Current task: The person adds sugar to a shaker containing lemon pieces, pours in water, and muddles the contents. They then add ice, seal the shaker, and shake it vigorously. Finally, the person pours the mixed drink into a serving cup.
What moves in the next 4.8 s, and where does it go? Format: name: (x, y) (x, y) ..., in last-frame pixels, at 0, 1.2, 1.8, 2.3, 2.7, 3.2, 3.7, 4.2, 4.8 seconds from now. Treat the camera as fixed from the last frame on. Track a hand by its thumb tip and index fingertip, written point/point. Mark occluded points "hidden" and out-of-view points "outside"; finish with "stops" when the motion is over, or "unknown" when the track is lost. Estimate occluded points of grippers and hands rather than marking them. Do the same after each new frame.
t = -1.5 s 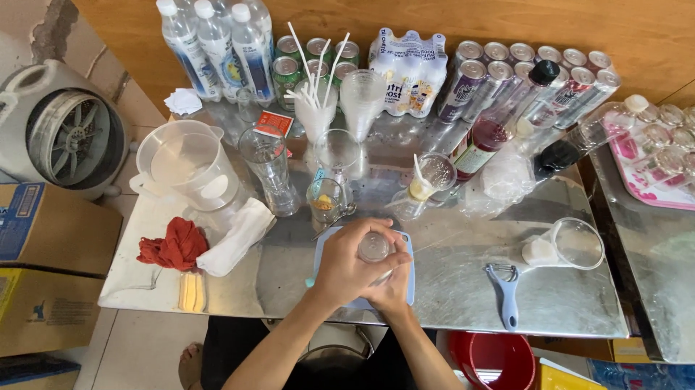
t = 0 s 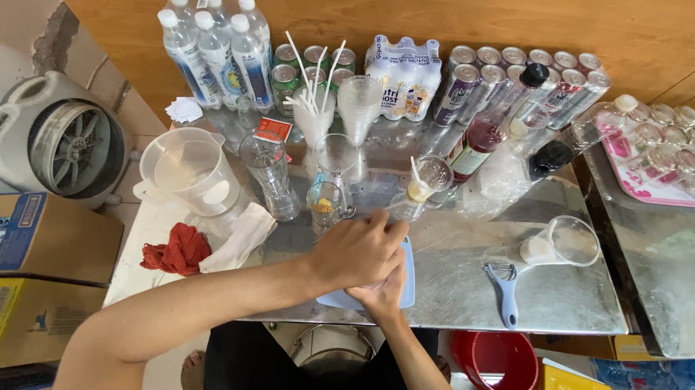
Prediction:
small clear shaker cap: hidden (342, 228) (296, 251) hidden hidden hidden hidden (291, 245) (291, 245)
clear disposable plastic cup: (359, 96) (359, 96) (359, 96) (359, 96) (358, 99) (358, 100) (366, 73) (338, 112) (288, 265)
left hand: (393, 247)/(389, 239) (328, 210)/(353, 216) (288, 240)/(294, 237) (289, 237)/(289, 230) (299, 239)/(296, 229) (297, 238)/(294, 230) (298, 239)/(295, 230) (302, 252)/(267, 219) (316, 267)/(282, 235)
right hand: (337, 277)/(382, 236) (339, 278)/(390, 233) (347, 288)/(394, 226) (381, 114)/(380, 103) (388, 109)/(367, 104) (390, 105)/(367, 105) (397, 78)/(379, 72) (357, 162)/(338, 151) (371, 284)/(394, 223)

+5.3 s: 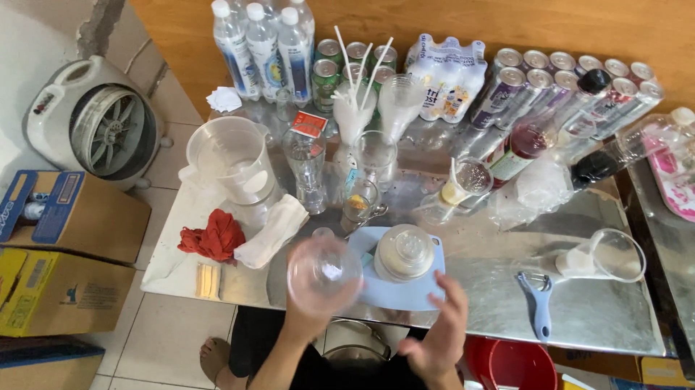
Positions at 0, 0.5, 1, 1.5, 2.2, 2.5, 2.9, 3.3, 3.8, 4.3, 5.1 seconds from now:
clear plastic cocktail shaker: (404, 253) (404, 253) (404, 253) (404, 253) (404, 253) (404, 253) (404, 253) (420, 258) (456, 254) (442, 258) (447, 252)
clear disposable plastic cup: (325, 275) (503, 386) (566, 382) outside outside (413, 354) (328, 281) (353, 260) (387, 254) stops
left hand: (362, 291)/(324, 245) outside/(469, 337) outside/(495, 342) (420, 368)/(417, 330) (351, 331)/(347, 313) (402, 377)/(399, 322) (346, 310)/(328, 269) (371, 289)/(352, 258) (393, 276)/(372, 240) stops
right hand: (401, 349)/(431, 295) outside/(504, 357) (578, 379)/(559, 365) (553, 382)/(558, 372) (599, 326)/(609, 307) (393, 362)/(436, 330) (373, 303)/(435, 261) (393, 282)/(443, 244) (438, 277)/(479, 231) (438, 286)/(455, 234) (454, 281)/(455, 227)

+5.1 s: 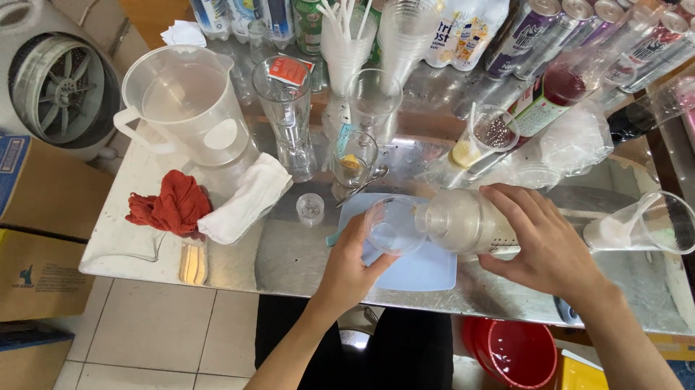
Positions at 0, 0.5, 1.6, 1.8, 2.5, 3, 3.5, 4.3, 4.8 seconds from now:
clear plastic cocktail shaker: (472, 222) (474, 220) (478, 217) (478, 218) (478, 216) (479, 215) (481, 213) (480, 210) (478, 205)
right hand: (478, 258)/(484, 191) (485, 256)/(482, 187) (495, 252)/(479, 184) (495, 253)/(477, 183) (499, 253)/(475, 182) (502, 252)/(473, 181) (505, 253)/(468, 179) (511, 249)/(448, 177) (514, 237)/(442, 175)

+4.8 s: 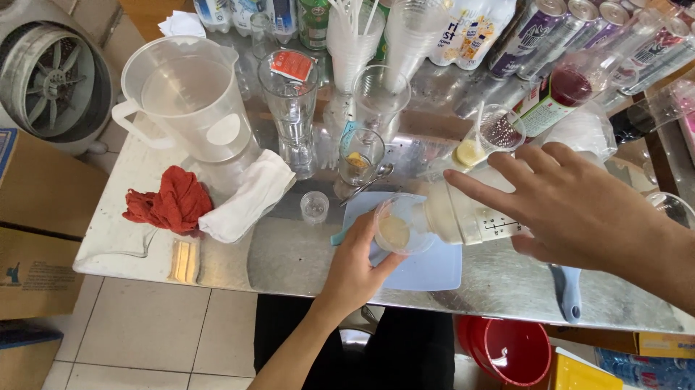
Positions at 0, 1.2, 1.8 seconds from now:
clear plastic cocktail shaker: (486, 204) (491, 185) (482, 186)
right hand: (520, 236)/(451, 172) (505, 204)/(412, 186) (490, 215)/(387, 198)

